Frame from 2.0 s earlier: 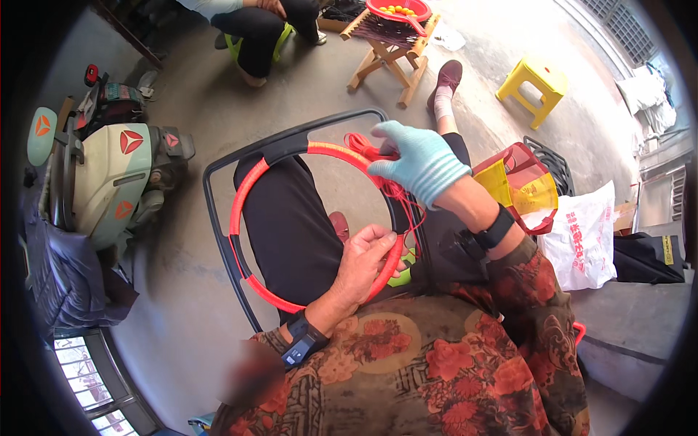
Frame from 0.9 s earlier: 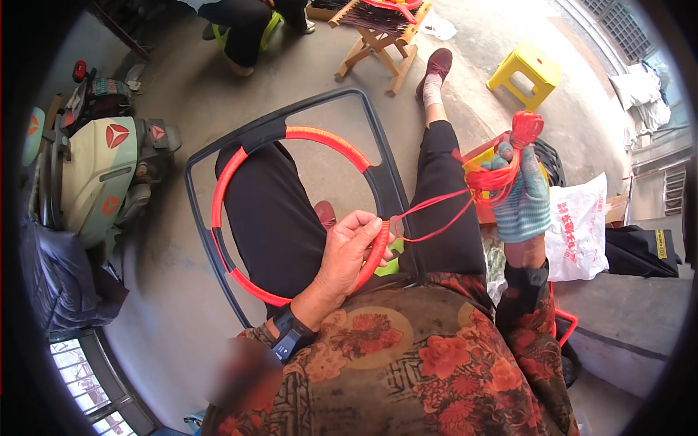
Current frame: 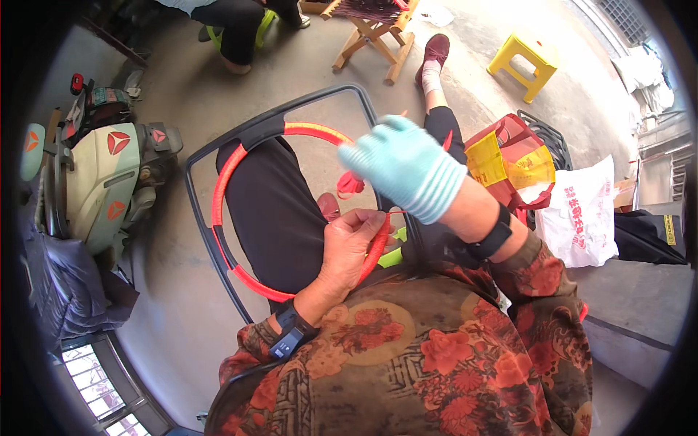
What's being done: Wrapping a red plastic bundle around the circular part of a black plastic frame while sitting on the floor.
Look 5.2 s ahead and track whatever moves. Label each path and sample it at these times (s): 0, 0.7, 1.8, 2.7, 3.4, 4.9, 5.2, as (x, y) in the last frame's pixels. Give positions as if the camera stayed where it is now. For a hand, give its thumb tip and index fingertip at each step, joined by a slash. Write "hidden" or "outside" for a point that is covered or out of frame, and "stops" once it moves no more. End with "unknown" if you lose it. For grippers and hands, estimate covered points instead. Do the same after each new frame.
bundle of red plastic cord: (353, 182) (391, 227) (569, 190) (368, 204) (359, 211) (508, 175) (421, 209)
left hand: (378, 214)/(383, 216) (381, 210)/(389, 210) (369, 207)/(374, 216) (374, 212)/(380, 217) (344, 204)/(375, 213) (369, 215)/(376, 222) (368, 215)/(374, 221)
right hand: (369, 173)/(350, 153) (429, 229)/(420, 206) (574, 174)/(570, 166) (382, 224)/(377, 222) (370, 205)/(363, 195) (528, 143)/(511, 142) (403, 195)/(395, 192)

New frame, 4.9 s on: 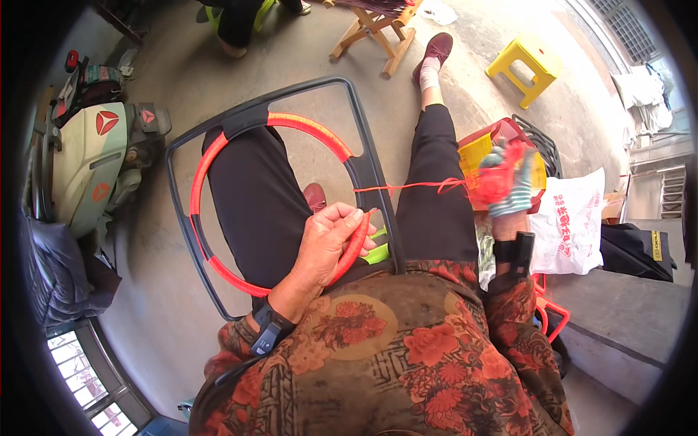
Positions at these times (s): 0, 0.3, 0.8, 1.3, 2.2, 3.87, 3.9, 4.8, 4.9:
black plastic frame with red-wrapped ring: (278, 204) (273, 206) (275, 202) (278, 199) stops
bundle of red plastic cord: (498, 178) (410, 207) (434, 205) (431, 203) (441, 203) (376, 176) (380, 176) (360, 191) (347, 194)
left hand: (356, 210)/(363, 217) (355, 209)/(361, 216) (352, 203)/(359, 214) (356, 206)/(360, 213) (381, 222)/(382, 211) (341, 171)/(388, 177) (341, 172)/(388, 179) (339, 175)/(383, 186) (351, 187)/(382, 203)
right hand: (522, 147)/(505, 145) (392, 191)/(383, 188) (452, 167)/(436, 181) (434, 165)/(425, 177) (436, 170)/(437, 187) (605, 408)/(446, 380) (628, 397)/(458, 395) (399, 190)/(390, 176) (380, 189)/(368, 165)

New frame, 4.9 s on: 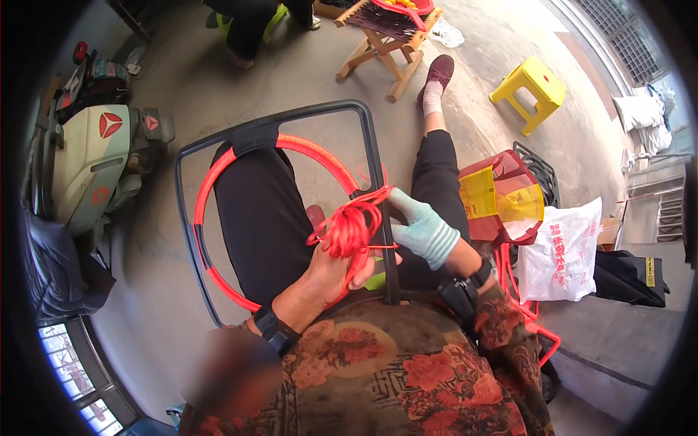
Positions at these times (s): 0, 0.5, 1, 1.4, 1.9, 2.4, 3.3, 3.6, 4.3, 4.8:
bundle of red plastic cord: (352, 227) (402, 211) (544, 233) (435, 233) (450, 251) (505, 216) (408, 243) (406, 242) (404, 238) (401, 239)
left hand: (357, 220)/(385, 236) (345, 219)/(387, 239) (382, 246)/(385, 245) (389, 245)/(389, 242) (387, 243)/(385, 249) (387, 243)/(384, 241) (385, 239)/(382, 238) (370, 242)/(364, 230) (356, 247)/(348, 230) (352, 246)/(346, 236)
right hand: (385, 222)/(373, 198) (425, 218)/(420, 199) (558, 200)/(544, 193) (428, 211)/(408, 202) (438, 257)/(435, 263) (491, 210)/(494, 202) (398, 242)/(398, 224) (392, 246)/(394, 230) (387, 240)/(392, 228) (386, 241)/(389, 230)

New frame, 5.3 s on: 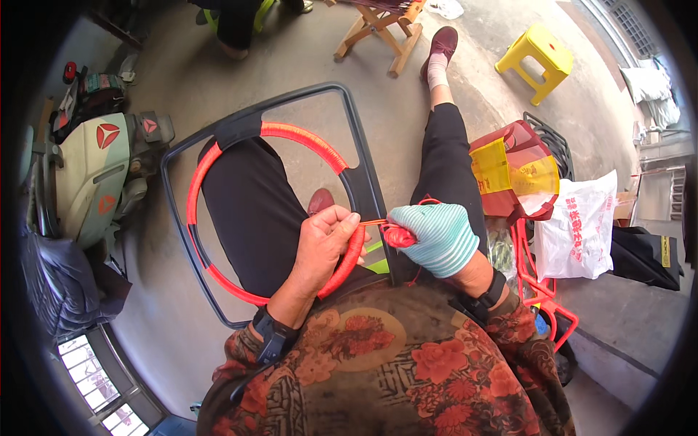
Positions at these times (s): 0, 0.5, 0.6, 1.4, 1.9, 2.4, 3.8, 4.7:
bundle of red plastic cord: (400, 235) (406, 221) (420, 205) (551, 210) (520, 190) (334, 208) (418, 221) (463, 202)
left hand: (355, 215)/(358, 226) (379, 217)/(385, 231) (384, 213)/(387, 225) (392, 224)/(387, 228) (343, 189)/(367, 194) (331, 209)/(332, 200) (325, 200)/(346, 212) (353, 215)/(353, 221)
right hand: (396, 230)/(399, 221) (396, 225)/(399, 215) (399, 213)/(402, 206) (579, 192)/(568, 187) (524, 183)/(520, 172) (380, 203)/(392, 151) (402, 212)/(392, 222) (458, 163)/(447, 178)

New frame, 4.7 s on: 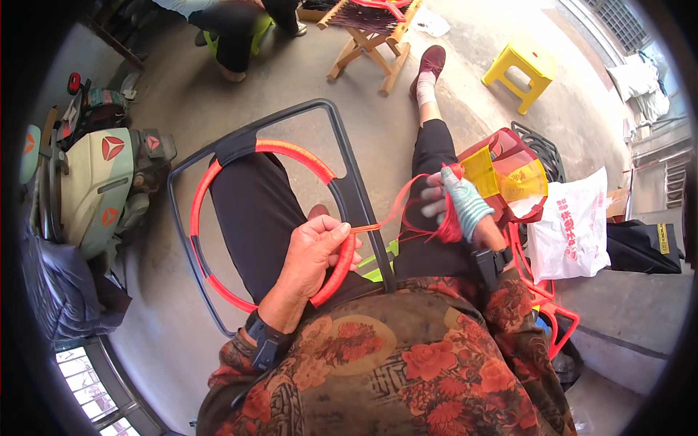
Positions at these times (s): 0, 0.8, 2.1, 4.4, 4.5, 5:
black plastic frame with red-wrapped ring: (273, 226) (262, 230) (265, 230) (281, 214) (272, 225) (272, 225)
bundle of red plastic cord: (449, 207) (312, 199) (433, 211) (430, 227) (481, 198) (411, 228)
left hand: (344, 222)/(344, 228) (328, 225)/(331, 210) (339, 224)/(338, 223) (342, 215)/(349, 224) (332, 212)/(342, 216) (333, 212)/(346, 219)
right hand: (442, 170)/(433, 186) (358, 230)/(343, 210) (437, 177)/(422, 197) (436, 214)/(442, 207) (486, 183)/(490, 179) (399, 212)/(381, 208)

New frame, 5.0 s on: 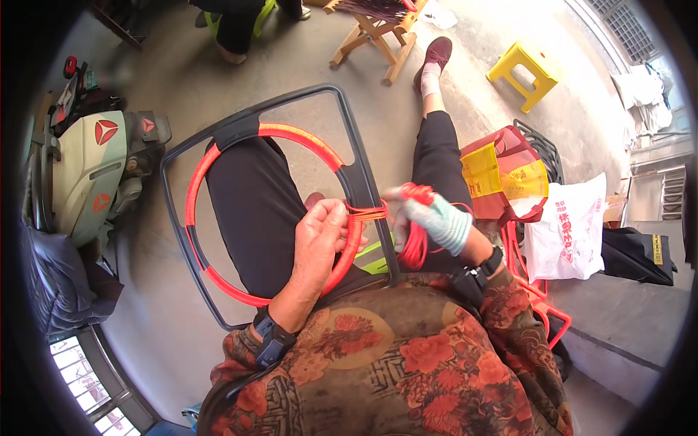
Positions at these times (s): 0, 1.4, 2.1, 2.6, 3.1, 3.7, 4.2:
black plastic frame with red-wrapped ring: (273, 214) (267, 210) (271, 220) (272, 213) (268, 213) (272, 211) (251, 218)
bundle of red plastic cord: (416, 223) (328, 171) (422, 185) (448, 190) (406, 215) (403, 202) (361, 179)
left hand: (338, 203)/(349, 210) (323, 195)/(329, 187) (347, 213)/(353, 221) (347, 206)/(345, 198) (349, 211)/(344, 206) (353, 214)/(354, 222) (117, 232)/(113, 211)
right hand: (406, 206)/(386, 200) (388, 176)/(385, 175) (433, 181)/(420, 166) (437, 177)/(425, 170) (381, 224)/(390, 233) (383, 214)/(387, 215) (338, 196)/(334, 200)

